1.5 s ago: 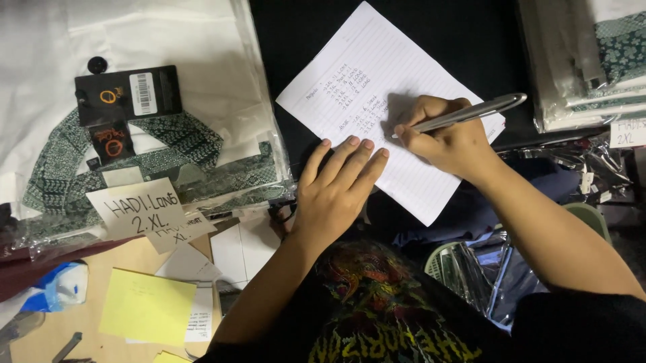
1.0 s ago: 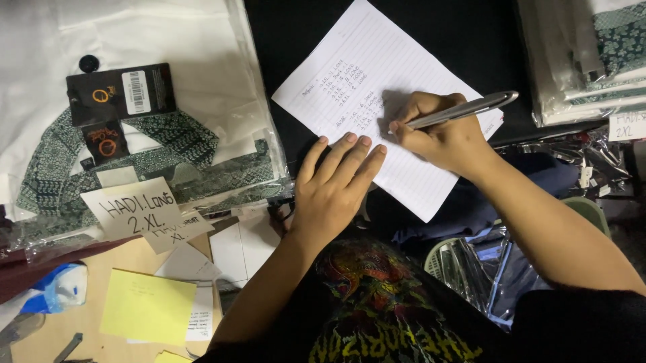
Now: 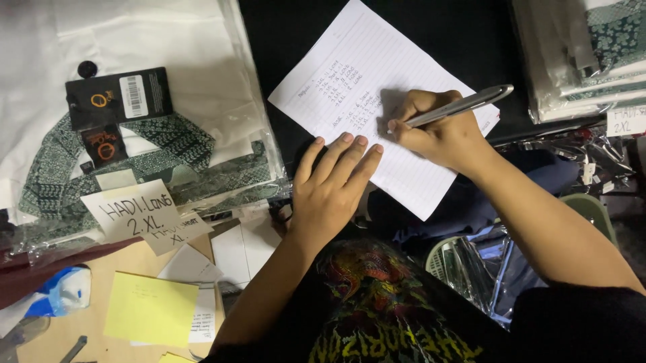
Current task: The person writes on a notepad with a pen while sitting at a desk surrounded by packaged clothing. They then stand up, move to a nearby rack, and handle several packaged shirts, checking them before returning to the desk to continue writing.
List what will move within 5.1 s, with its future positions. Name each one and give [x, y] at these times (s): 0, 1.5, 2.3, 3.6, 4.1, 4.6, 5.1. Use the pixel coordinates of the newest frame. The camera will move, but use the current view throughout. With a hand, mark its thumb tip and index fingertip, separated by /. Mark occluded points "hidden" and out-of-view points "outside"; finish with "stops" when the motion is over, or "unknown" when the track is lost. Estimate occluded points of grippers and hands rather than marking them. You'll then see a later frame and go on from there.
silver pen: [453, 108] [469, 100] [459, 103] [496, 87] [473, 101] [472, 93] [475, 91]
right hand: [388, 122]/[404, 128] [405, 110]/[419, 120] [396, 114]/[413, 123] [427, 92]/[442, 102] [411, 104]/[418, 109] [409, 109]/[417, 113] [411, 107]/[425, 115]

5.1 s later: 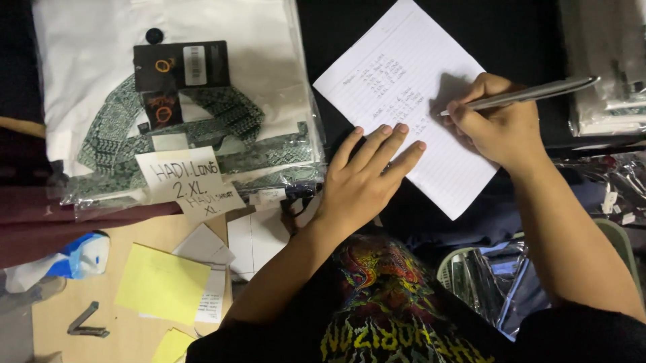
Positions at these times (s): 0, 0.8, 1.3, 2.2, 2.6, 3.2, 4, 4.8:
silver pen: [521, 95] [521, 97] [514, 103] stops

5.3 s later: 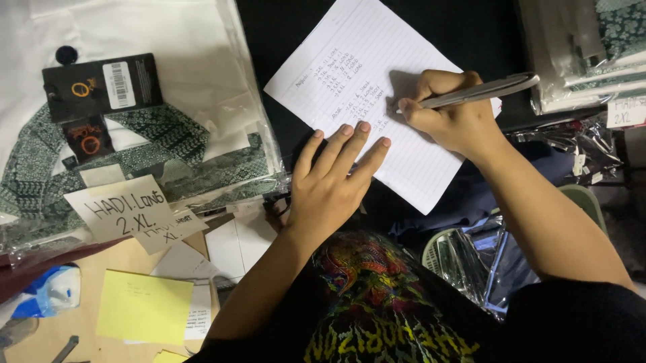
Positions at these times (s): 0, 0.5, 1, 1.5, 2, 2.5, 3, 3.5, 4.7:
silver pen: [469, 94] [473, 86] [470, 91] [483, 89] [473, 89] stops
right hand: [403, 99]/[426, 114] [403, 101]/[435, 112] [402, 103]/[429, 115] [414, 94]/[441, 111] [405, 101]/[432, 114] [407, 98]/[436, 112] stops

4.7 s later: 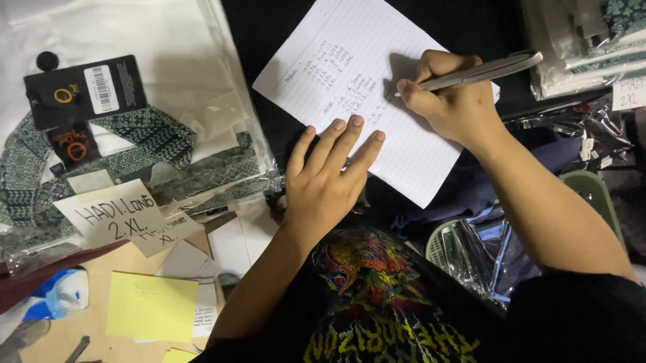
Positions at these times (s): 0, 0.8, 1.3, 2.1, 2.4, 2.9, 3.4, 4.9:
silver pen: [470, 75] [470, 75] [469, 76] [542, 50] [547, 52] [511, 112] [454, 83] [512, 66]
white lined notepad: [378, 90] [378, 90] [378, 90] [378, 90] [378, 90] [367, 97] [370, 105] [368, 100]
left hand: [369, 152]/[382, 134] [367, 152]/[381, 134] [369, 153]/[381, 134] [388, 190]/[406, 159] [387, 182]/[402, 166] [398, 214]/[360, 141] [383, 206]/[358, 136] [369, 230]/[343, 148]
right hand: [401, 85]/[433, 99] [402, 86]/[432, 99] [402, 85]/[434, 99] [486, 30]/[502, 49] [489, 27]/[504, 58] [454, 73]/[457, 91] [386, 90]/[411, 109] [457, 44]/[473, 71]

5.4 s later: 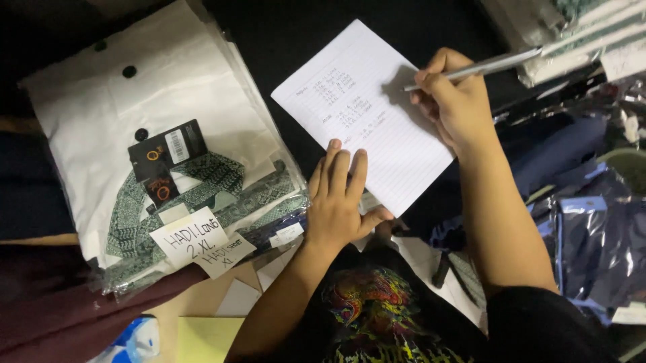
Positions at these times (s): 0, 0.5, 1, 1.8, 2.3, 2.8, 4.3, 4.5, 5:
silver pen: [474, 70] [451, 80] [442, 86] [451, 86] [463, 41] [435, 94] [427, 103] [437, 98] [430, 101]
left hand: [391, 219]/[365, 154] [407, 203]/[373, 145] [408, 199]/[377, 144] [406, 193]/[376, 142] [420, 203]/[373, 139] [411, 195]/[371, 140] stops
right hand: [418, 75]/[431, 85] [402, 97]/[406, 92] [402, 104]/[405, 102] [403, 100]/[404, 96] [405, 65]/[408, 68] [384, 126]/[390, 126] [368, 124]/[398, 128] [378, 119]/[403, 125] [373, 119]/[399, 126]

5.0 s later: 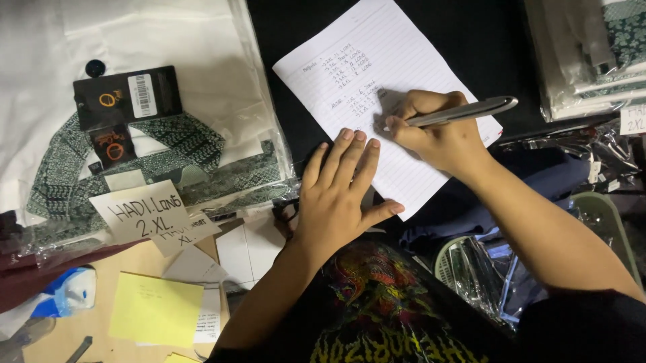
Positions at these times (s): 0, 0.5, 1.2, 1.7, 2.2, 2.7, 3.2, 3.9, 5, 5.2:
silver pen: [453, 114] [457, 115] [455, 114] [459, 115] [472, 108] [461, 109] [488, 97] [460, 107] [488, 102] [488, 103]
right hand: [385, 118]/[411, 133] [390, 116]/[416, 132] [388, 118]/[416, 132] [391, 116]/[419, 132] [403, 111]/[428, 125] [397, 112]/[423, 130] [416, 100]/[432, 116] [398, 108]/[422, 126] [424, 102]/[447, 119] [422, 102]/[448, 118]

